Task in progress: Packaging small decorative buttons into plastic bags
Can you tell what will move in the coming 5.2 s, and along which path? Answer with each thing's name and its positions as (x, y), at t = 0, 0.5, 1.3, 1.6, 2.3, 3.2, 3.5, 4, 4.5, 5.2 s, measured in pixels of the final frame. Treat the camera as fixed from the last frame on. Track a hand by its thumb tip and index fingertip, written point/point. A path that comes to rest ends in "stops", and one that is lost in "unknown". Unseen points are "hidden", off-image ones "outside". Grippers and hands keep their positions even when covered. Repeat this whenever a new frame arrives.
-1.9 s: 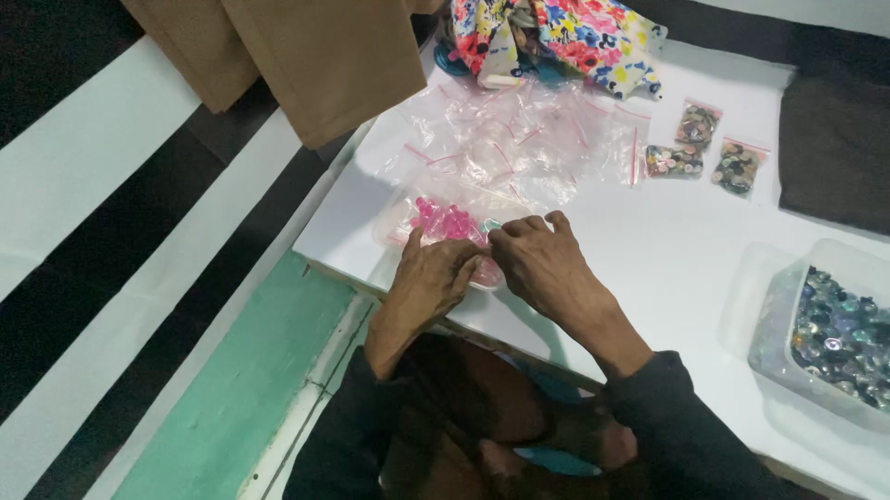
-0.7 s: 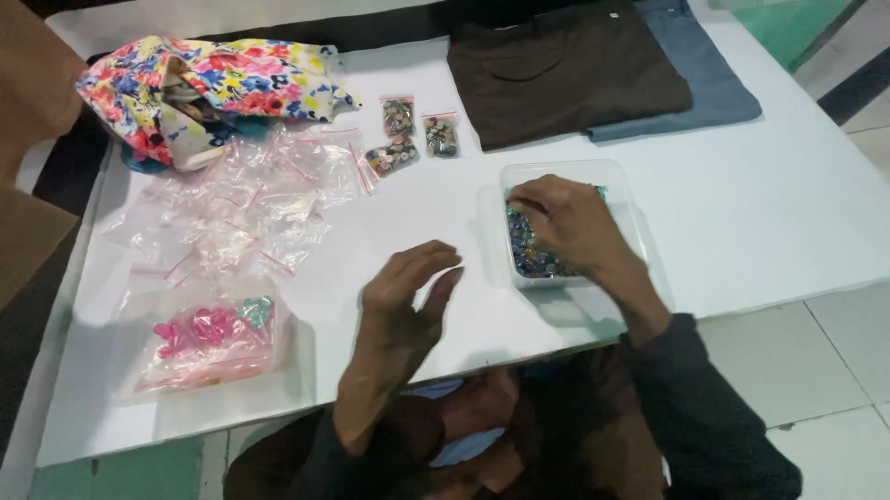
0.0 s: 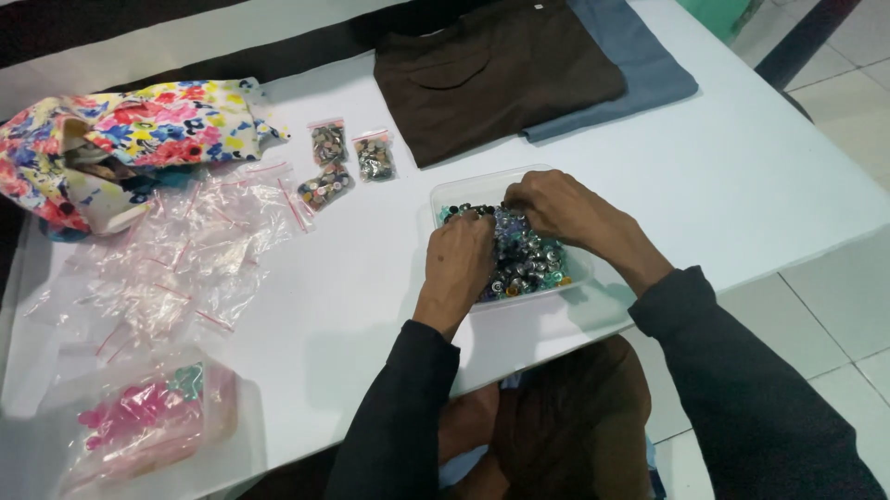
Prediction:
left hand: (478, 241)/(486, 234) (491, 244)/(489, 216) (497, 236)/(502, 227) (494, 240)/(501, 229) (478, 223)/(484, 208) (468, 214)/(472, 200) (468, 214)/(472, 200) (485, 223)/(485, 212) (485, 222)/(482, 211) (471, 231)/(478, 230)
right hand: (525, 206)/(520, 209) (509, 223)/(513, 223) (496, 229)/(484, 231) (498, 230)/(487, 225) (515, 236)/(513, 231) (508, 229)/(503, 219) (494, 218)/(484, 205) (498, 214)/(485, 208) (495, 208)/(484, 196) (491, 235)/(469, 208)

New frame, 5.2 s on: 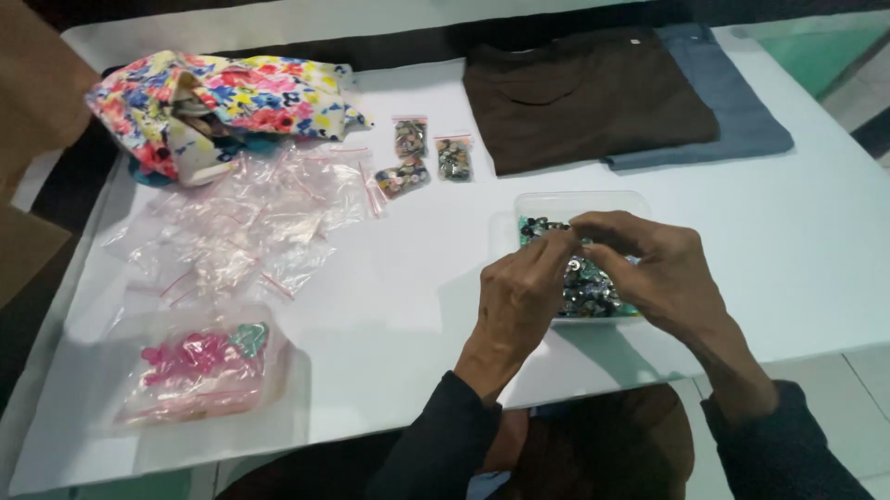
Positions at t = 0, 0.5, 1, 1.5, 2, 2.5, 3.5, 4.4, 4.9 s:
bunch of teal buttons: (580, 243) (477, 274) (400, 298) (402, 300) (406, 301) stops
left hand: (567, 245)/(576, 244) (394, 305)/(397, 300) (391, 310)/(392, 294) (400, 312)/(394, 296) (477, 286)/(476, 272) (543, 256)/(558, 234) (548, 261)/(564, 214) (543, 264)/(554, 210) (560, 252)/(566, 237)
right hand: (588, 252)/(573, 221) (412, 304)/(401, 293) (403, 303)/(398, 289) (408, 304)/(405, 289) (531, 299)/(521, 289) (590, 240)/(574, 230) (593, 238)/(585, 239) (579, 244)/(571, 235) (588, 244)/(559, 241)

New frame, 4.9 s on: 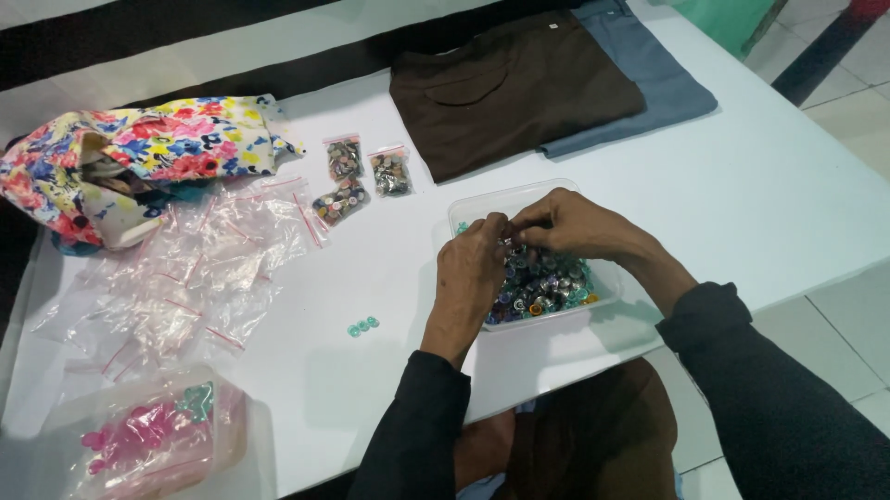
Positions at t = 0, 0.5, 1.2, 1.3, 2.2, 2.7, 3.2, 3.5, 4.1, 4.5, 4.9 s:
bunch of teal buttons: hidden hidden hidden hidden (516, 229) (517, 228) (499, 230) (502, 230) (483, 254) (468, 272) (450, 294)
left hand: (501, 250)/(504, 234) (486, 248)/(497, 212) (502, 251)/(504, 234) (502, 251)/(504, 239) (505, 237)/(511, 230) (513, 235)/(508, 231) (499, 234)/(499, 229) (497, 235)/(501, 224) (499, 240)/(507, 230) (504, 237)/(514, 231) (436, 309)/(434, 302)
right hand: (522, 240)/(495, 241) (537, 229)/(532, 227) (515, 236)/(508, 233) (514, 237)/(504, 239) (517, 238)/(513, 219) (524, 239)/(519, 218) (536, 244)/(513, 240) (535, 248)/(526, 236) (523, 235)/(506, 214) (526, 230)/(510, 218) (461, 297)/(447, 290)

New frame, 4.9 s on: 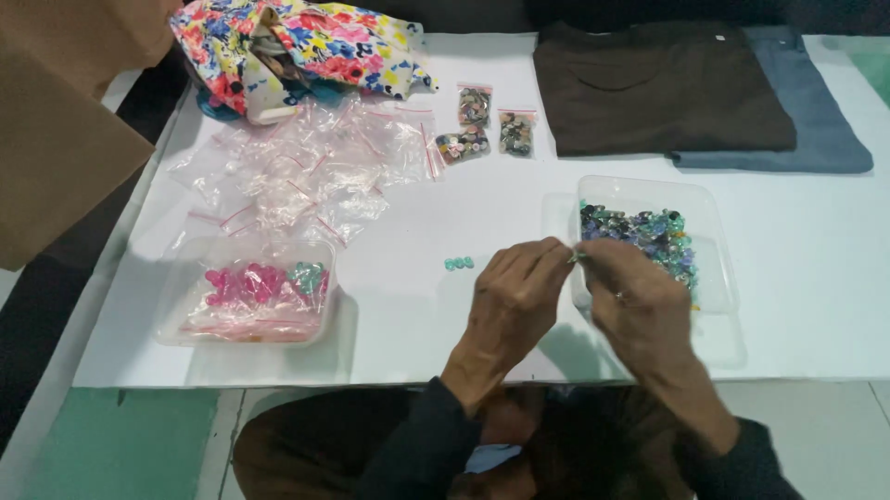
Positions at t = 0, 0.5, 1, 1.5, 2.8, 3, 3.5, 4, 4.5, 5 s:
bunch of teal buttons: (574, 256) (458, 262) stops
left hand: (571, 261)/(572, 254) (447, 281)/(448, 267) (451, 278)/(446, 256) (451, 281)/(449, 257) (458, 283)/(449, 255) (467, 290)/(448, 245) (610, 240)/(632, 228) (585, 251)/(617, 216) (598, 248)/(629, 220) (597, 258)/(621, 230)
right hand: (585, 261)/(577, 249) (470, 275)/(465, 265) (464, 277)/(468, 251) (464, 278)/(465, 258) (468, 279)/(472, 252) (486, 293)/(485, 261) (679, 229)/(651, 221) (648, 238)/(642, 229) (686, 218)/(666, 223) (653, 230)/(650, 228)

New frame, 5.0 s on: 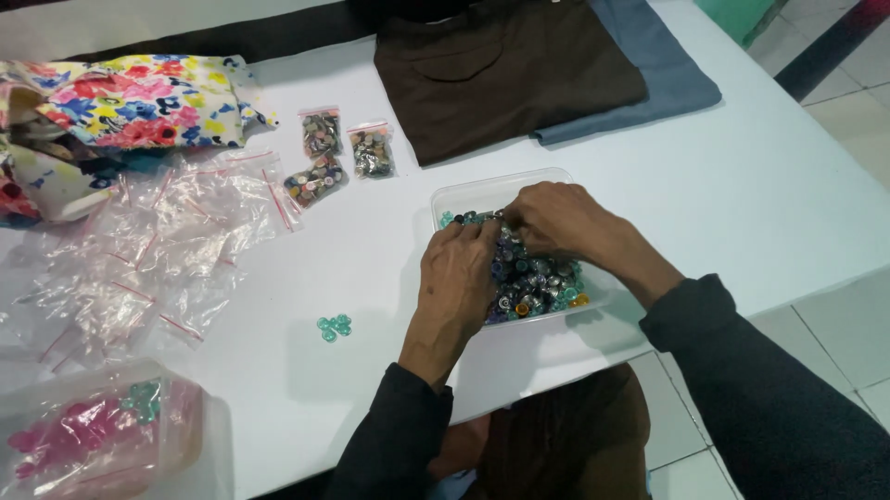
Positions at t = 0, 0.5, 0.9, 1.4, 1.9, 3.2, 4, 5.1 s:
bunch of teal buttons: hidden hidden hidden hidden hidden hidden (355, 372) (333, 342)
left hand: (478, 273)/(493, 238) (512, 252)/(502, 240) (502, 255)/(506, 245) (491, 259)/(501, 251) (482, 256)/(498, 235) (502, 250)/(513, 233) (335, 383)/(330, 379) (325, 356)/(316, 339)
right hand: (523, 230)/(522, 227) (514, 238)/(510, 244) (535, 239)/(517, 237) (536, 229)/(527, 235) (528, 227)/(521, 228) (522, 243)/(510, 232) (368, 369)/(359, 359) (340, 346)/(335, 326)

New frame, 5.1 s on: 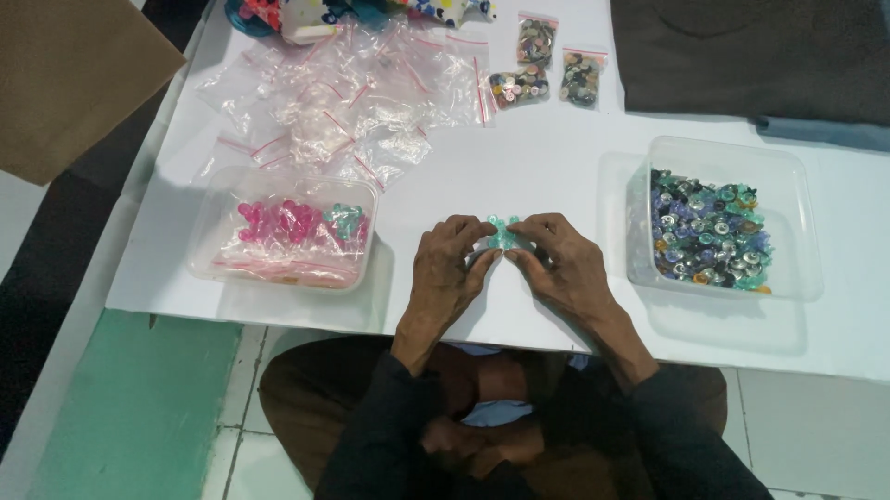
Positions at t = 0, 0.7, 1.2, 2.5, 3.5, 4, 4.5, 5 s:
bunch of teal buttons: (503, 228) (503, 228) (503, 228) (503, 228) (504, 233) (504, 235) (497, 244) (493, 246)
bunch of teal buttons: (503, 221) (503, 221) (503, 221) (503, 221) (503, 227) (503, 230) (497, 239) (491, 239)
bunch of teal buttons: (502, 242) (502, 244) (506, 245) (511, 259) (511, 259) (502, 252) (494, 254) (492, 260)
teal button: hidden hidden hidden hidden (571, 251) (523, 256) (510, 250) (516, 257)
left hand: (498, 250)/(495, 231) (501, 254)/(495, 235) (503, 258)/(499, 236) (684, 220)/(686, 222) (548, 273)/(548, 232) (499, 266)/(488, 222) (499, 269)/(492, 231) (467, 247)/(465, 223)
right hand: (512, 247)/(512, 228) (512, 253)/(512, 231) (516, 254)/(521, 226) (730, 206)/(727, 214) (566, 256)/(571, 239) (511, 264)/(524, 220) (510, 251)/(509, 227) (516, 231)/(518, 210)

